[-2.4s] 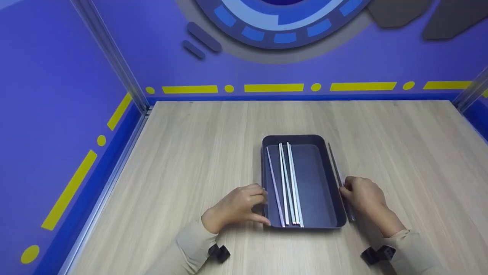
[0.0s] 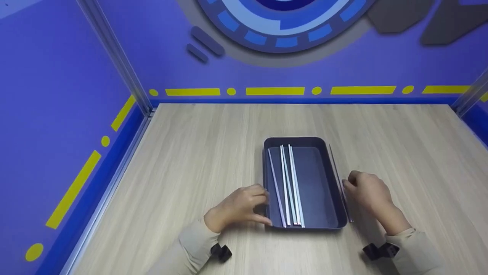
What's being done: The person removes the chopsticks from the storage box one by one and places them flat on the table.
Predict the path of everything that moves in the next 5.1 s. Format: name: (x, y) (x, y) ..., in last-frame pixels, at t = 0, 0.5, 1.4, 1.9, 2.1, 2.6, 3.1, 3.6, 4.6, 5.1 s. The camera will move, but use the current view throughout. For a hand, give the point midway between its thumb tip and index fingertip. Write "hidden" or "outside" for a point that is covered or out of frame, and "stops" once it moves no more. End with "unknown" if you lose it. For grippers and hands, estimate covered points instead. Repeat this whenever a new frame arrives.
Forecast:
right hand: (348, 187) (344, 183) (324, 185) (313, 189) (309, 192) (305, 197) (305, 199) (304, 199) (305, 199) (308, 196)

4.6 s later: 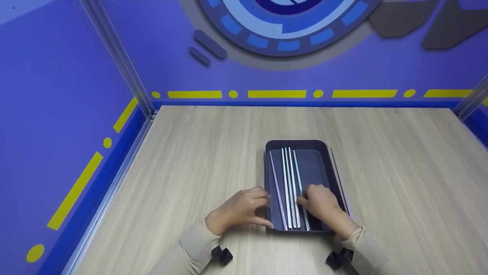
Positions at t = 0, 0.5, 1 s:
light blue chopstick: (300, 190) (304, 189) (312, 184)
right hand: (306, 202) (309, 199) (318, 195)

